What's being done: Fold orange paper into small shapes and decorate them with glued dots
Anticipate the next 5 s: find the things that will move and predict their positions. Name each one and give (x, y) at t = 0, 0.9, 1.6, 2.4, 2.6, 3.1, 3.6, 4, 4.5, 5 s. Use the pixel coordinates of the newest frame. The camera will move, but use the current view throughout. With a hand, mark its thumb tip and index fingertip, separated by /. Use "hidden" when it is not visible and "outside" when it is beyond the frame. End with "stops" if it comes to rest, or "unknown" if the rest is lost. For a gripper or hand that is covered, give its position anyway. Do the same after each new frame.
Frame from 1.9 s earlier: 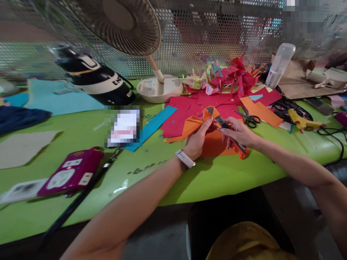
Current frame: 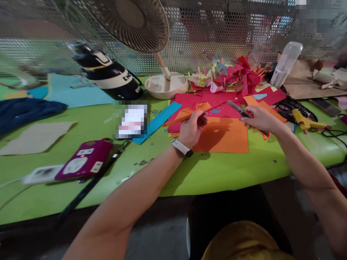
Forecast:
folded orange paper: (194, 113) (211, 120) (214, 123) (229, 129) (227, 126) (210, 121) (209, 114) (215, 118) (213, 113) (213, 114)
orange and black utility knife: (248, 118) (260, 126) stops
left hand: (202, 109)/(202, 114) (222, 120)/(220, 129) (224, 129)/(220, 136) (221, 142)/(225, 139) (217, 133)/(220, 130) (218, 115)/(218, 116) (221, 119)/(215, 122) (221, 121)/(216, 123) (225, 124)/(222, 126) (225, 124)/(218, 125)
right hand: (238, 122)/(243, 120) (223, 118)/(231, 129) (227, 125)/(235, 130) (230, 118)/(234, 120) (231, 117)/(235, 117) (223, 124)/(226, 123) (220, 126)/(225, 134) (223, 133)/(219, 130) (222, 131)/(225, 131) (222, 124)/(230, 126)

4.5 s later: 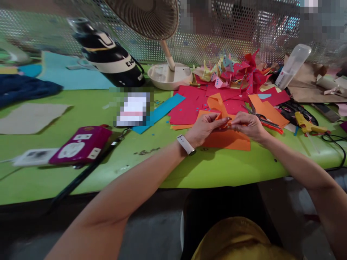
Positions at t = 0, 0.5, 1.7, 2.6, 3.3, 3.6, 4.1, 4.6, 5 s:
folded orange paper: (220, 109) (219, 110) (220, 113) (218, 114) (218, 114) (215, 113) (215, 111) (208, 107) (207, 106)
left hand: (230, 121)/(226, 122) (230, 121)/(223, 122) (230, 124)/(228, 123) (232, 122)/(230, 123) (230, 119)/(227, 121) (228, 117)/(225, 121) (227, 116)/(225, 121) (222, 111)/(219, 115) (218, 110)/(213, 115)
right hand: (227, 127)/(229, 128) (227, 120)/(234, 123) (227, 120)/(233, 123) (228, 122)/(232, 126) (226, 123)/(231, 127) (228, 117)/(233, 122) (224, 122)/(228, 128) (233, 121)/(236, 125) (262, 125)/(261, 120)

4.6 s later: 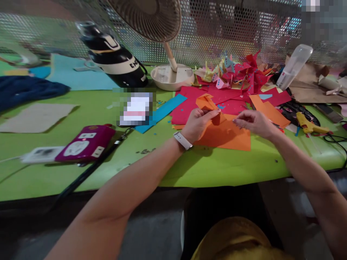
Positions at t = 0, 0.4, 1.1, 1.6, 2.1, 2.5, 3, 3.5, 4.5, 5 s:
folded orange paper: (209, 107) (207, 106) (209, 107) (210, 109) (213, 111) (215, 113) (217, 114) stops
orange and black utility knife: (266, 124) (264, 123) (252, 118) (250, 122) (248, 124) (246, 126) (245, 129) stops
left hand: (223, 111)/(220, 115) (218, 110)/(213, 114) (219, 115)/(215, 119) (221, 118)/(216, 123) unknown
right hand: (233, 120)/(237, 124) (262, 125)/(262, 120) (243, 122)/(248, 123) (242, 125)/(242, 123) (239, 128)/(238, 124) (234, 130)/(233, 127) (234, 132)/(234, 133) (234, 134)/(232, 134) stops

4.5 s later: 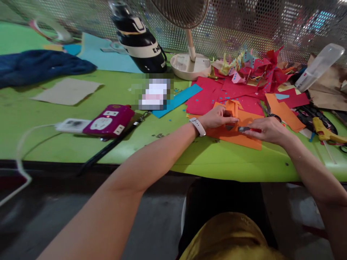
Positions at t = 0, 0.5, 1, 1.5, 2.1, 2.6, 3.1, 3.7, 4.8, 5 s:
folded orange paper: (232, 112) (233, 111) (227, 103) (232, 105) stops
orange and black utility knife: (256, 130) (258, 129) (282, 118) (290, 128) stops
left hand: (241, 121)/(233, 127) (241, 121)/(232, 128) (237, 112)/(232, 116) (242, 114)/(238, 118) (243, 114)/(238, 117) (243, 113)/(236, 117) (245, 118)/(238, 120) (245, 115)/(239, 119) stops
right hand: (244, 132)/(246, 134) (244, 131)/(244, 133) (273, 117)/(277, 120) (239, 124)/(242, 129) (237, 122)/(242, 129) (239, 121)/(241, 126) (238, 122)/(242, 127) (236, 122)/(240, 127) (238, 121)/(241, 126) (239, 119)/(242, 125)

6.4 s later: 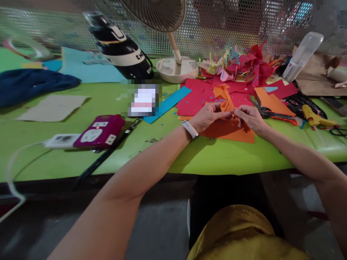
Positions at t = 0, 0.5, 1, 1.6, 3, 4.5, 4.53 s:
folded orange paper: (225, 99) (234, 101) (240, 101) (239, 102) (235, 106) (230, 107) (230, 108)
left hand: (234, 114)/(232, 113) (235, 120)/(233, 118) (234, 112)/(231, 117) (227, 114)/(226, 116) (227, 103)/(224, 102) (216, 97)/(222, 94) (215, 96)/(222, 94)
right hand: (232, 108)/(237, 117) (233, 106)/(239, 112) (235, 106)/(239, 111) (251, 92)/(250, 102) (244, 106)/(236, 101) (242, 102)/(240, 102) (242, 102)/(240, 102)

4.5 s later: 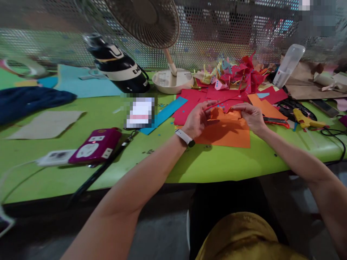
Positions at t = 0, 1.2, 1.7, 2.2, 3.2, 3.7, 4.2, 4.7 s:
folded orange paper: (224, 115) (224, 118) (228, 118) (227, 118) (226, 116) (223, 118) (228, 121) (229, 114)
yellow hot glue gun: (306, 121) hidden (302, 118) (306, 115) (313, 109) (269, 90) (242, 99) (248, 98)
left hand: (210, 105)/(216, 102) (210, 111)/(211, 112) (214, 121)/(218, 114) (214, 123)/(219, 114) (213, 121)/(217, 118) (211, 117)/(214, 117) (211, 116)/(215, 115) (213, 107)/(213, 109)
right hand: (236, 109)/(234, 109) (268, 93)/(267, 93) (306, 127)/(302, 119) unknown

